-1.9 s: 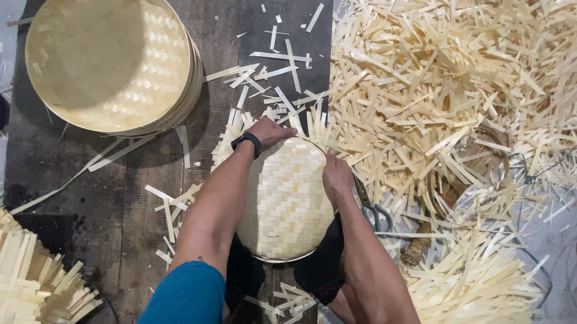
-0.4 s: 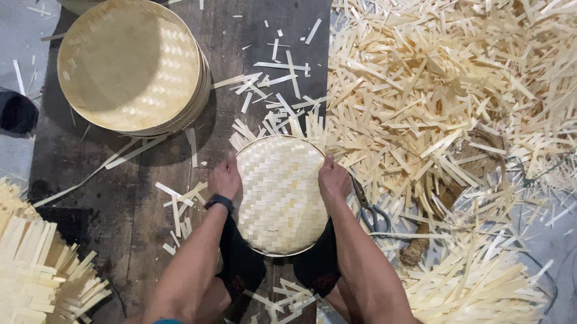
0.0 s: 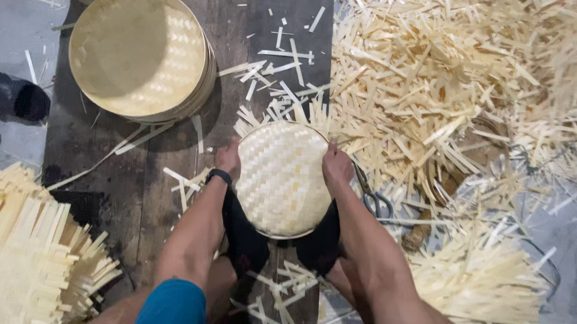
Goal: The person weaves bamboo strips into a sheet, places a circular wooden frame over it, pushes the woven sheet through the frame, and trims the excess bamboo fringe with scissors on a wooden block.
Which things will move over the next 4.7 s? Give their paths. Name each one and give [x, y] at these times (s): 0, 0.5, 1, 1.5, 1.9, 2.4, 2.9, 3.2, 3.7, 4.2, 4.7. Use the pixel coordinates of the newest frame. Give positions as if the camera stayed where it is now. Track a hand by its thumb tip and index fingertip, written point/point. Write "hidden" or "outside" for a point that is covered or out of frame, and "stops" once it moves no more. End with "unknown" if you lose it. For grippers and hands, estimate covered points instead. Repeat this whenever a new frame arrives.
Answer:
round woven bamboo tray: [283, 179] [282, 167] [278, 175] [289, 162] [284, 181] [283, 181] [280, 177] stops
round wooden block with two feet: hidden hidden hidden [288, 162] [283, 180] [283, 178] [277, 173] [273, 173] [272, 173] [277, 174] [278, 177]
bunch of long bamboo strips: hidden hidden hidden hidden hidden hidden hidden [338, 125] [344, 156] [351, 194] [364, 205]
left hand: [234, 137]/[236, 155] [215, 161]/[213, 162] [217, 155]/[226, 157] [192, 132]/[217, 128] [217, 159]/[221, 161] [298, 211]/[263, 164] [291, 219]/[273, 171] stops
right hand: [334, 144]/[332, 156] [396, 168]/[411, 168] [325, 180]/[323, 190] [392, 161]/[376, 159] [366, 185]/[352, 186] [354, 141]/[358, 134] [411, 109]/[412, 104] [345, 135]/[353, 134] unknown

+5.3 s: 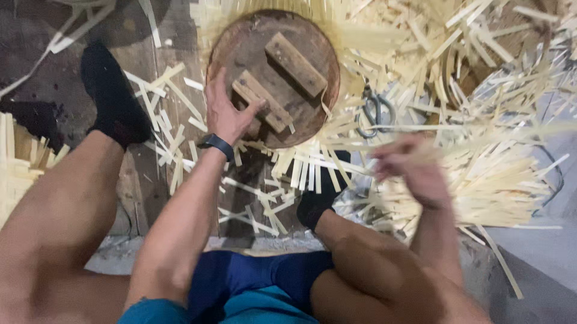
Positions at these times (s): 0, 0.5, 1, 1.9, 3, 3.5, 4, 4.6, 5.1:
round woven bamboo tray: [273, 79] [273, 78] [274, 80] [282, 75] [280, 76] [282, 69] [281, 70] [286, 61] [288, 61]
round wooden block with two feet: [273, 78] [274, 78] [277, 76] [277, 76] [283, 74] [284, 67] [282, 69] [286, 61] [288, 61]
large metal scissors: [372, 105] [372, 105] [372, 105] [372, 105] [372, 105] [382, 125] [444, 132] [528, 87] [452, 121]
bunch of long bamboo strips: [460, 144] [247, 148] [497, 99] [465, 57] hidden hidden hidden hidden hidden
left hand: [268, 107]/[225, 65] [250, 126]/[236, 73] [220, 128]/[202, 118] [309, 119]/[318, 101] [286, 91]/[229, 75] [278, 83]/[229, 40] [315, 102]/[294, 53] [430, 113]/[432, 74] [333, 88]/[307, 44]
right hand: [390, 154]/[396, 149] [327, 168]/[326, 161] [465, 130]/[461, 126] [405, 139]/[384, 124] [389, 127]/[400, 121] [370, 143]/[371, 134] [411, 154]/[419, 148] [429, 136]/[430, 119] [389, 135]/[404, 138]

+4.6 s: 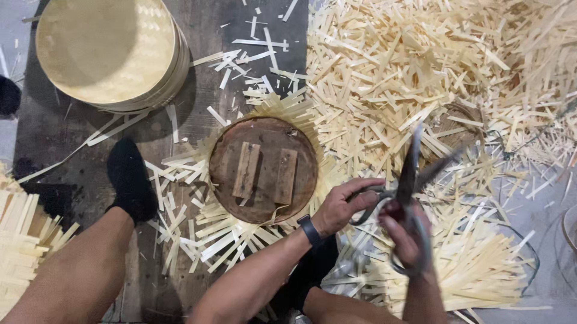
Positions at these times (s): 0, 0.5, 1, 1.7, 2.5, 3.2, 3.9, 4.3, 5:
round woven bamboo tray: [263, 171] [265, 171] [264, 173] [268, 171] [272, 177] [270, 183] stops
round wooden block with two feet: [263, 171] [265, 171] [264, 173] [268, 171] [272, 177] [270, 183] stops
large metal scissors: [403, 200] [392, 216] [342, 203] [340, 187] [332, 179] [348, 197] [328, 170] [327, 174] [339, 180]
left hand: [375, 207]/[377, 175] [310, 183]/[286, 152] [290, 197]/[278, 158] [288, 204]/[288, 164] [280, 212]/[293, 179] [265, 223]/[292, 194] [297, 161]/[243, 172] [301, 178]/[250, 166] [306, 199]/[264, 161]
right hand: [386, 225]/[386, 209] [362, 222]/[376, 223] [336, 210]/[347, 203] [348, 199]/[353, 201] [335, 182]/[350, 177] [351, 189]/[362, 189] [341, 183]/[348, 175] [336, 184]/[350, 183] [343, 187]/[353, 184]

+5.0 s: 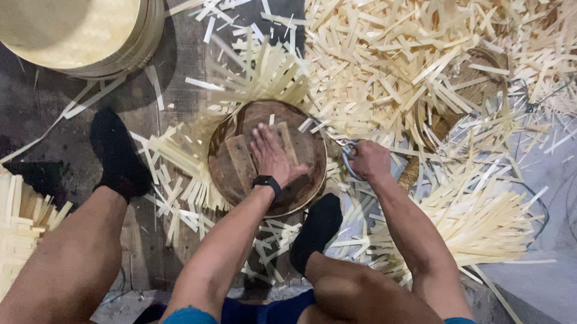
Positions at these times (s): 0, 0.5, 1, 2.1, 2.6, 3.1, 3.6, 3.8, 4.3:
large metal scissors: [343, 147] [343, 155] [335, 145] [325, 139] [326, 136] [328, 143] [331, 150] [333, 149] [339, 147]
left hand: [306, 167]/[259, 126] [307, 169]/[261, 127] [306, 169]/[260, 128] [287, 182]/[284, 139] [283, 182]/[289, 149] [279, 181]/[295, 159] [276, 178]/[292, 164] [277, 178]/[267, 150] [302, 149]/[242, 138]
right hand: [347, 152]/[357, 148] [342, 164]/[353, 153] [332, 153]/[348, 142] [332, 147]/[347, 137] [330, 147]/[345, 137] [330, 148]/[333, 137] [334, 147]/[335, 129] [343, 154]/[345, 145] [340, 153]/[352, 146]

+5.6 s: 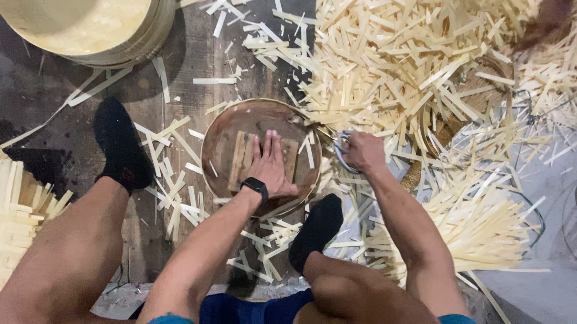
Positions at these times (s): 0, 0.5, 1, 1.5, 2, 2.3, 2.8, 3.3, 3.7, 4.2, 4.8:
round woven bamboo tray: [261, 158] [262, 158] [266, 158] [268, 156] [274, 157] [269, 161] [272, 159] [266, 160] [267, 148] [279, 122] [276, 131]
round wooden block with two feet: [261, 158] [262, 158] [265, 158] [263, 156] [270, 162] [270, 162] [270, 162] [266, 162] [267, 151] [279, 125] [276, 132]
large metal scissors: [335, 140] [326, 136] [372, 187] [414, 72] [356, 154] stops
left hand: [298, 192]/[273, 136] [294, 197]/[277, 139] [298, 195]/[280, 138] [293, 195]/[278, 137] [294, 108]/[291, 98] [302, 110]/[295, 108] [278, 102]/[266, 100] [232, 113]/[226, 112] [213, 156]/[211, 158] [256, 180]/[246, 176] [250, 171]/[253, 172]
right hand: [342, 149]/[352, 147] [335, 146]/[344, 147] [363, 191]/[370, 191] [394, 85]/[403, 99] [346, 171]/[358, 164] [318, 158]/[322, 160] [322, 158]/[323, 158] [319, 172]/[321, 171] [317, 175]/[317, 174] [324, 162]/[326, 162] [299, 159]/[294, 131]

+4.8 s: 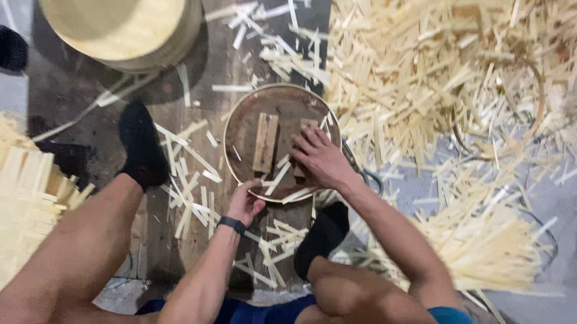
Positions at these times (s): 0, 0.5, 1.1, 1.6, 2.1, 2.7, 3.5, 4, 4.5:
round woven bamboo tray: [282, 142] [247, 130] [232, 98] [262, 129] [270, 131] [270, 131] outside outside outside
round wooden block with two feet: [282, 144] [279, 130] [346, 181] hidden hidden hidden [279, 122] stops
left hand: [256, 181]/[259, 182] [251, 151]/[224, 118] [177, 85]/[178, 80] [191, 93]/[197, 101] [266, 128]/[255, 112] [207, 175]/[233, 156] [147, 41]/[146, 30] [146, 40]/[152, 35] [96, 71]/[92, 47]
right hand: [303, 170]/[299, 142] [279, 163]/[282, 142] [374, 179]/[351, 166] [337, 177]/[316, 175] [316, 203]/[316, 202] [319, 199]/[319, 198] [318, 190]/[318, 191] stops

